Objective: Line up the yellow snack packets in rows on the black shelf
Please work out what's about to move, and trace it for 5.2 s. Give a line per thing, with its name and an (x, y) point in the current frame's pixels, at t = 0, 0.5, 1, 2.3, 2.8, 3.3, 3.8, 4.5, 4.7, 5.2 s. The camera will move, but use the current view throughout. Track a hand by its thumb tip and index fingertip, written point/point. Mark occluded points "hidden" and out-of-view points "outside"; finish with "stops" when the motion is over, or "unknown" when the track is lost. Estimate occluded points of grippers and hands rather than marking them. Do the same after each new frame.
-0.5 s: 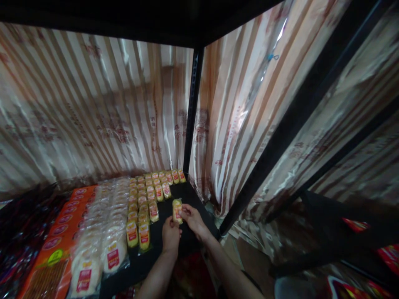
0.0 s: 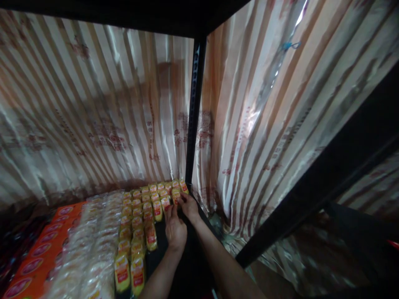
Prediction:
yellow snack packet with red label: hidden hidden hidden hidden hidden outside (186, 293) (163, 222) (160, 219) (158, 217)

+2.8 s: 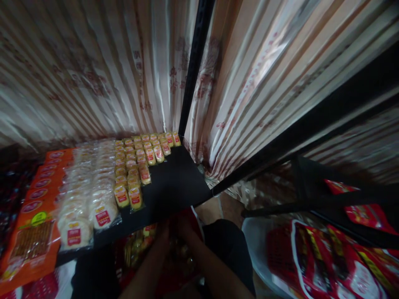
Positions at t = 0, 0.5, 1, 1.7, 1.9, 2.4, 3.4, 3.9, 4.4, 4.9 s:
yellow snack packet with red label: hidden (180, 228) (175, 202) (158, 164) (155, 162) stops

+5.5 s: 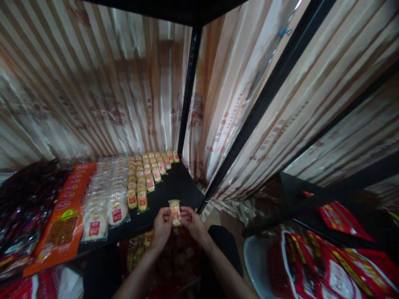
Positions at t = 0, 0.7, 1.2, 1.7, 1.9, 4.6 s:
yellow snack packet with red label: (175, 213) (172, 186) (167, 173) (164, 171) stops
left hand: (174, 213)/(172, 212) (167, 190)/(169, 186) (166, 178)/(166, 175) stops
right hand: (176, 217)/(179, 210) (173, 192)/(172, 187) (168, 178)/(169, 172) (167, 176)/(167, 169) (167, 177)/(166, 169) (177, 240)/(173, 238)

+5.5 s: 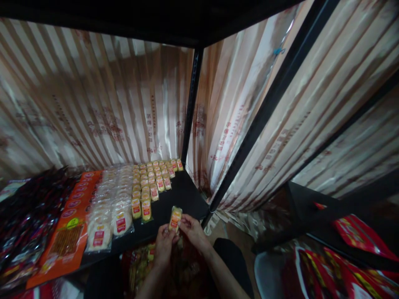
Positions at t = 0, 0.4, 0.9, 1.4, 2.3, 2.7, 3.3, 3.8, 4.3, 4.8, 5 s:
yellow snack packet with red label: (175, 219) (171, 204) (164, 190) (162, 190) stops
yellow snack packet with red label: hidden hidden hidden hidden hidden hidden hidden (171, 266) (174, 238) (176, 216) (176, 204)
left hand: (175, 226)/(170, 226) (167, 216)/(167, 207) (166, 207)/(166, 195) (164, 206)/(165, 194) (167, 224)/(171, 213) (165, 257)/(169, 252) (167, 281)/(172, 270) (165, 267)/(167, 265) (172, 245)/(172, 245) (174, 222)/(173, 219) (172, 214)/(173, 208)
right hand: (176, 222)/(175, 221) (174, 205)/(171, 202) (168, 191)/(165, 188) (167, 191)/(165, 188) (173, 210)/(169, 208) (171, 250)/(165, 249) (169, 280)/(166, 279) (175, 264)/(171, 264) (178, 247)/(174, 242) (176, 217)/(174, 214) (175, 205)/(174, 204)

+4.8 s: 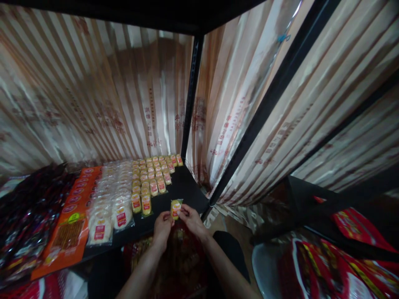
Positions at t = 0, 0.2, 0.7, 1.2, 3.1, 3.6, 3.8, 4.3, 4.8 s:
yellow snack packet with red label: (176, 210) (176, 198) (171, 185) (169, 183) stops
yellow snack packet with red label: hidden hidden hidden hidden hidden hidden hidden (173, 240) (168, 215)
left hand: (174, 216)/(173, 213) (172, 208)/(173, 203) (170, 197)/(171, 188) (169, 196)/(170, 189) unknown
right hand: (176, 211)/(174, 208) (175, 199)/(174, 199) (173, 184)/(171, 182) (173, 188)/(171, 182) unknown

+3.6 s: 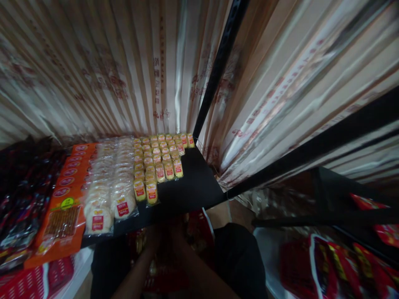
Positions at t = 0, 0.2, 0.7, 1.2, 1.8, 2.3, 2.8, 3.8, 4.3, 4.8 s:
yellow snack packet with red label: hidden hidden (182, 230) (178, 207) (167, 183) (162, 178) stops

